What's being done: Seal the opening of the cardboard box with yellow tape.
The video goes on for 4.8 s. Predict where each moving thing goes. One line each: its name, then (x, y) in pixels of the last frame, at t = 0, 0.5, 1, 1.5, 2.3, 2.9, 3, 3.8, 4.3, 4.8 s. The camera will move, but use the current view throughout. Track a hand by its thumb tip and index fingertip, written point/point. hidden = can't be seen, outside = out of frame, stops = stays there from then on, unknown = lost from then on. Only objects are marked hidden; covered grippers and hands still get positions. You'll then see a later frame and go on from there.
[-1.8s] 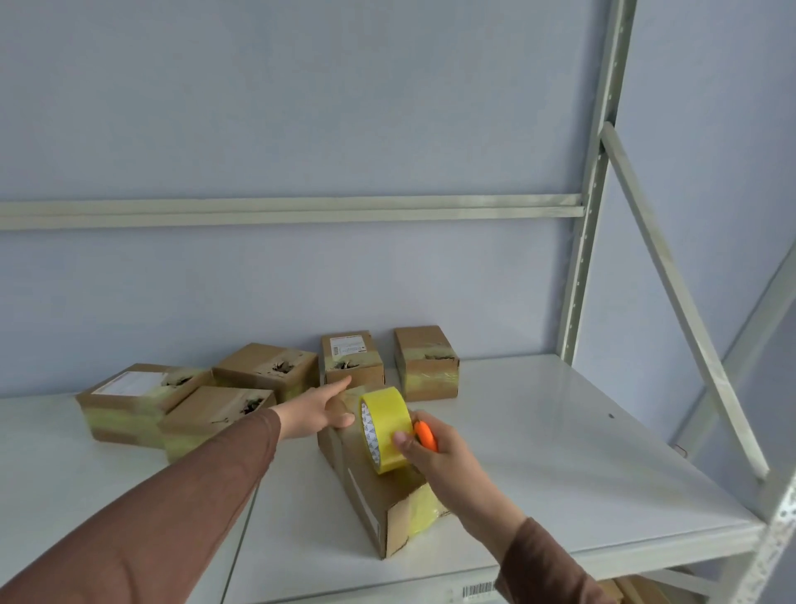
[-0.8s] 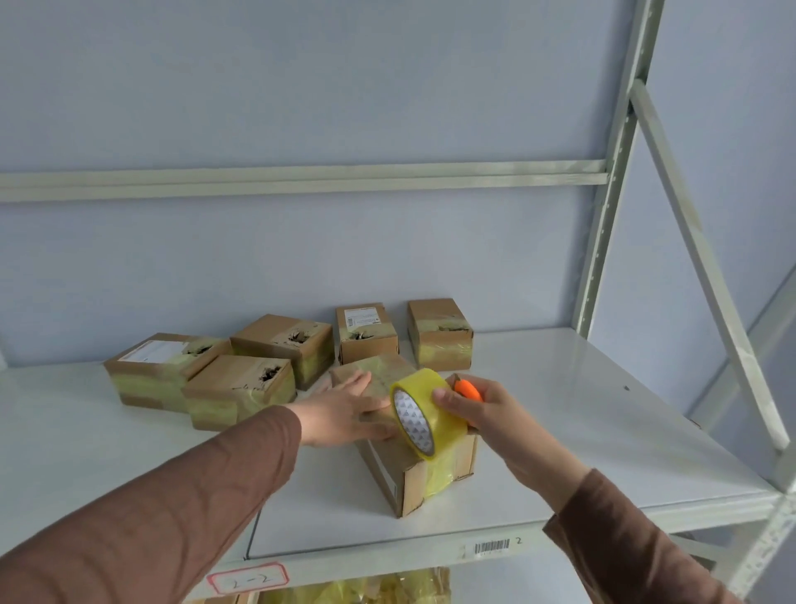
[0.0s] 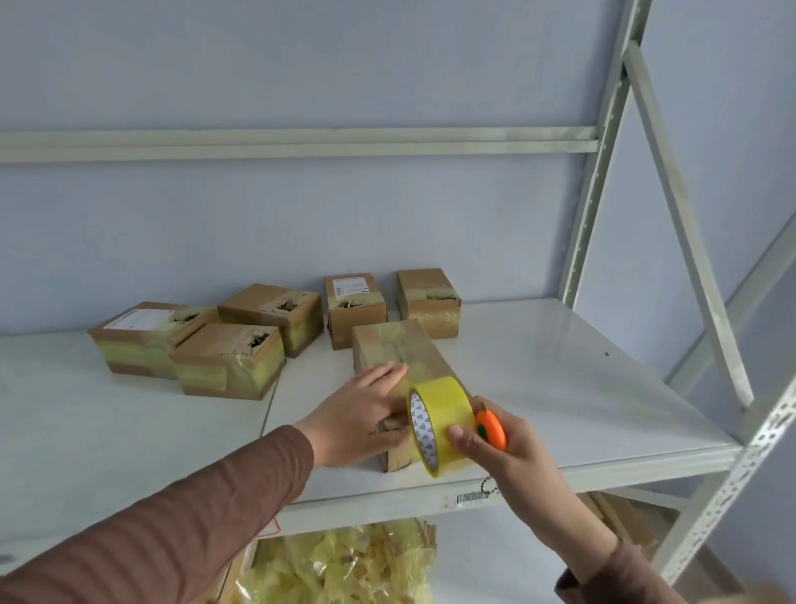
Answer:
long taped cardboard box: (403, 386) (414, 369) (397, 353) (389, 331) (378, 422) (372, 402) (380, 399) (384, 378) stops
yellow tape roll: (442, 426) (483, 396) (411, 250) (430, 381) (379, 364) (415, 462) (418, 494) (393, 470) (390, 495) (397, 499)
orange carrot-shaped cutter: (491, 430) (541, 377) (450, 224) (455, 351) (419, 387) (443, 421) (438, 449) (447, 417) (419, 390) (418, 403)
left hand: (413, 429)/(422, 409) (416, 340)/(435, 330) (399, 322)/(403, 281) (383, 291)/(397, 253) (339, 355)/(361, 333) (359, 394)/(370, 347) (361, 383)/(377, 343) (391, 423)/(394, 436) (395, 439)/(403, 459) (411, 444)/(419, 453)
right hand: (448, 425)/(443, 430) (489, 377)/(481, 381) (414, 207)/(410, 235) (419, 348)/(418, 360) (385, 384)/(386, 390) (403, 421)/(408, 447) (399, 442)/(413, 461) (417, 405)/(426, 418) (402, 393)/(393, 376) (412, 407)/(409, 398)

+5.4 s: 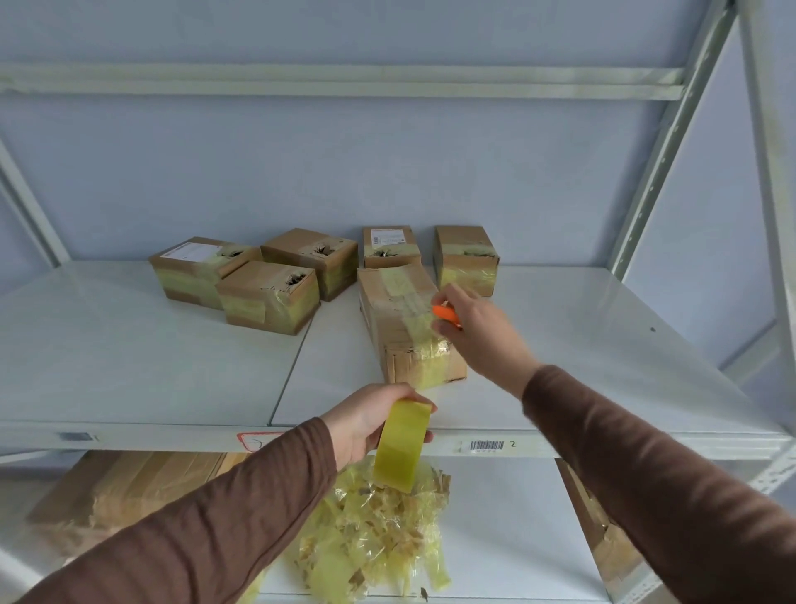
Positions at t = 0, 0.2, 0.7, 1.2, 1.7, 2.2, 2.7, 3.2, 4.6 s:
long taped cardboard box: (409, 324) (406, 325) (411, 325) (411, 325) (411, 325) (406, 341) (427, 351) (422, 326) (422, 362)
yellow tape roll: (400, 445) (380, 452) (306, 433) (222, 381) (226, 377) (217, 365) stops
orange carrot-shaped cutter: (445, 314) (441, 336) (348, 343) (265, 339) (275, 368) (274, 365) stops
left hand: (423, 397)/(436, 413) (395, 396)/(415, 413) (335, 373)/(354, 382) (256, 361)/(254, 348) (271, 369)/(268, 306) (367, 285)/(361, 263) (414, 305)/(388, 287) (393, 270)/(384, 273) (387, 321)/(386, 284)
right hand: (434, 321)/(441, 310) (421, 350)/(440, 332) (314, 359)/(340, 331) (243, 336)/(254, 345) (286, 348)/(294, 339) (453, 348)/(432, 321) (460, 319)/(464, 311) (469, 285)/(469, 286) (475, 310)/(463, 299)

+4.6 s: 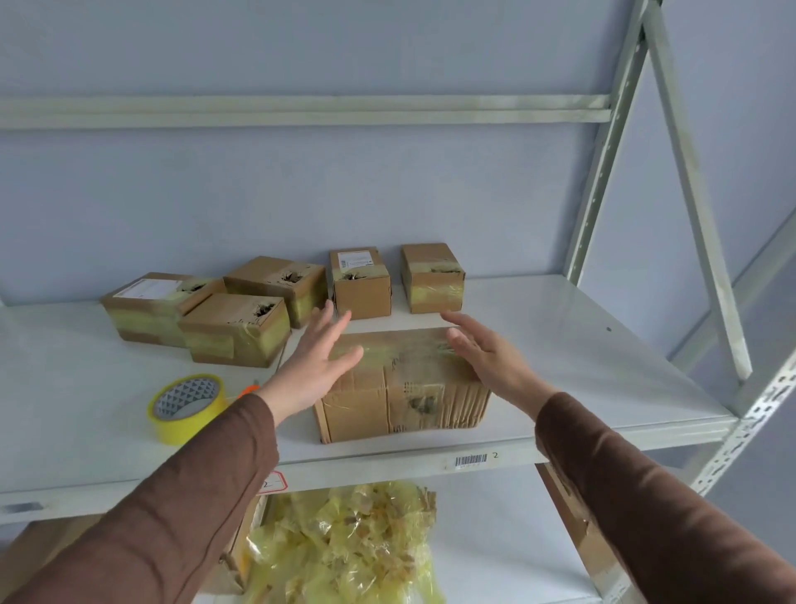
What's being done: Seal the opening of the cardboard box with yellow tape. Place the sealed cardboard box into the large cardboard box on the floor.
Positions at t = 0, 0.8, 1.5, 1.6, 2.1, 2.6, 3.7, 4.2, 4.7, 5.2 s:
long taped cardboard box: (400, 384) (402, 364) (435, 363) (448, 372) (685, 446) outside outside outside outside outside
left hand: (364, 347)/(359, 309) (302, 314)/(324, 330) (408, 346)/(389, 342) (435, 361)/(430, 343) (614, 512)/(599, 424) outside outside outside outside outside
right hand: (447, 329)/(435, 317) (494, 304)/(470, 324) (458, 342)/(462, 337) (469, 360)/(472, 348) (690, 479)/(742, 456) outside outside outside outside outside

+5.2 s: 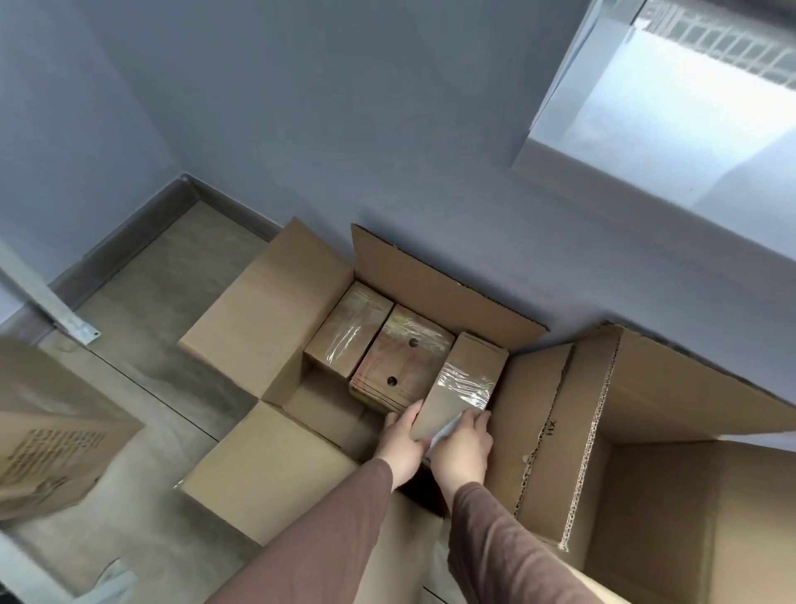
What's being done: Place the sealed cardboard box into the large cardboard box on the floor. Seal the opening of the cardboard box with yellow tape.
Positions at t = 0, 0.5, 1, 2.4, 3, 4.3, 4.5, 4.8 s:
long taped cardboard box: (459, 389) (462, 391) (461, 410) hidden hidden hidden hidden hidden
left hand: (425, 441)/(424, 402) (420, 422)/(409, 391) (382, 470)/(363, 430) unknown
right hand: (441, 441)/(472, 413) (442, 412)/(462, 399) (420, 461)/(440, 430) unknown

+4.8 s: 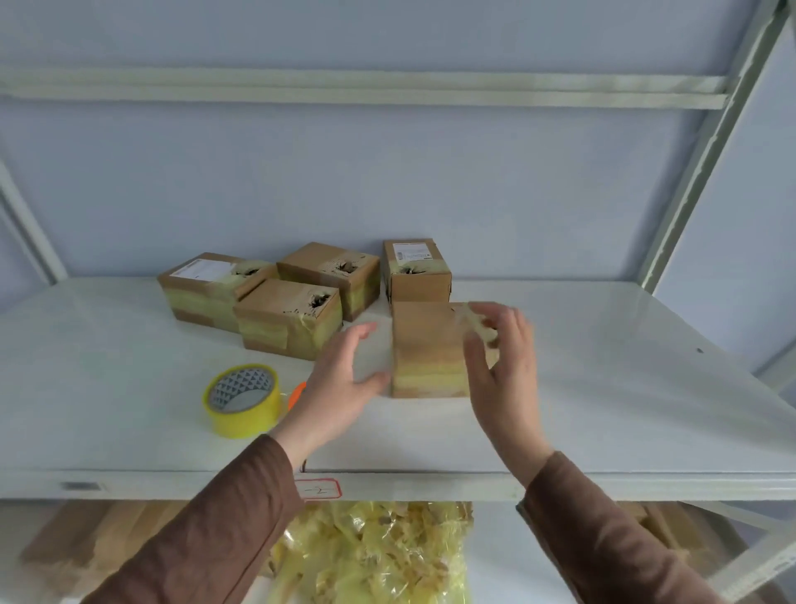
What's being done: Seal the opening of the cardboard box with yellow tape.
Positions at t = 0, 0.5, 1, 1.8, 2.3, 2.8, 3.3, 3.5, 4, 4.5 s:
yellow tape roll: (243, 400) (264, 398) (355, 423) (469, 411) (531, 433) (532, 417) (531, 420) (530, 422) (527, 423) (532, 406)
orange carrot-shaped cutter: (296, 396) (303, 394) (384, 354) (527, 439) (565, 418) (561, 389) (553, 391) (549, 394) (546, 398) (553, 384)
left hand: (385, 369)/(375, 322) (281, 402)/(284, 399) (380, 378)/(387, 378) (471, 347)/(467, 360) (504, 270)/(505, 291) (490, 278)/(486, 287) (479, 295)/(466, 305) (465, 295)/(462, 297) (497, 297)/(471, 321) (483, 355)/(506, 316)
right hand: (473, 334)/(472, 311) (296, 397)/(327, 346) (362, 354)/(380, 373) (487, 425)/(487, 364) (529, 392)/(517, 380) (519, 374)/(520, 363) (517, 375)/(516, 370) (513, 379)/(513, 373) (508, 382)/(510, 373) (515, 363)/(513, 354)

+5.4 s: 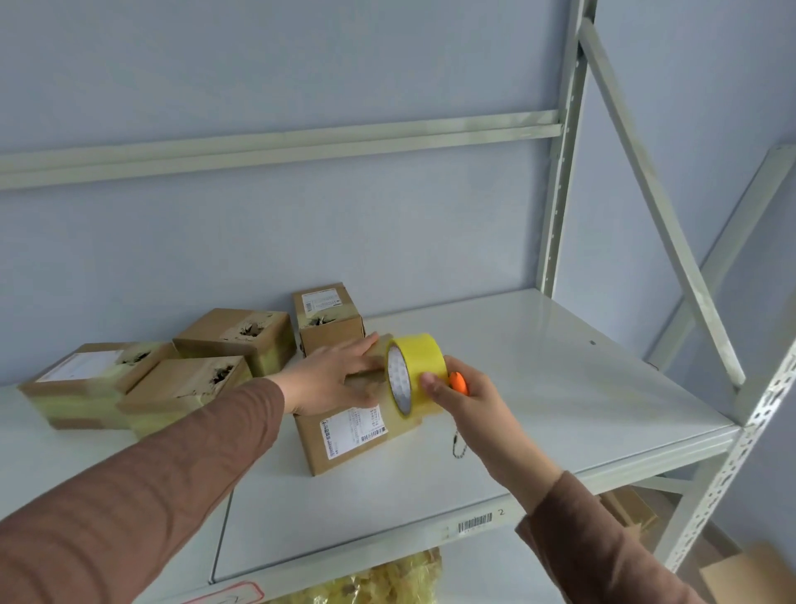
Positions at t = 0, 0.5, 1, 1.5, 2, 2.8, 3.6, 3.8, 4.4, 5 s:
yellow tape roll: (417, 374) (416, 461) (398, 459) (395, 467) (391, 457) (360, 467) (385, 461) (399, 413) (455, 424) (448, 425)
orange carrot-shaped cutter: (458, 384) (447, 451) (461, 420) (415, 378) (397, 386) (402, 360) (442, 347) (457, 399) (481, 383) (471, 383)
small cardboard box with a hole: (356, 408) (354, 373) (350, 372) (350, 372) (350, 372) (348, 374) (363, 366) stops
left hand: (378, 399)/(394, 356) (356, 376)/(384, 333) (393, 406)/(407, 417) (403, 408)/(415, 418) (394, 406)/(403, 413) (371, 424)/(384, 441) (386, 401)/(398, 406) (389, 359)/(398, 362) (387, 292)/(383, 295) (372, 310)/(357, 312)
right hand: (420, 373)/(411, 378) (412, 442)/(430, 462) (430, 409)/(438, 415) (406, 378)/(414, 371) (408, 377)/(399, 372) (391, 372)/(398, 356) (420, 343)/(417, 332) (426, 386)/(416, 349) (443, 378)/(435, 380) (438, 381)/(430, 383)

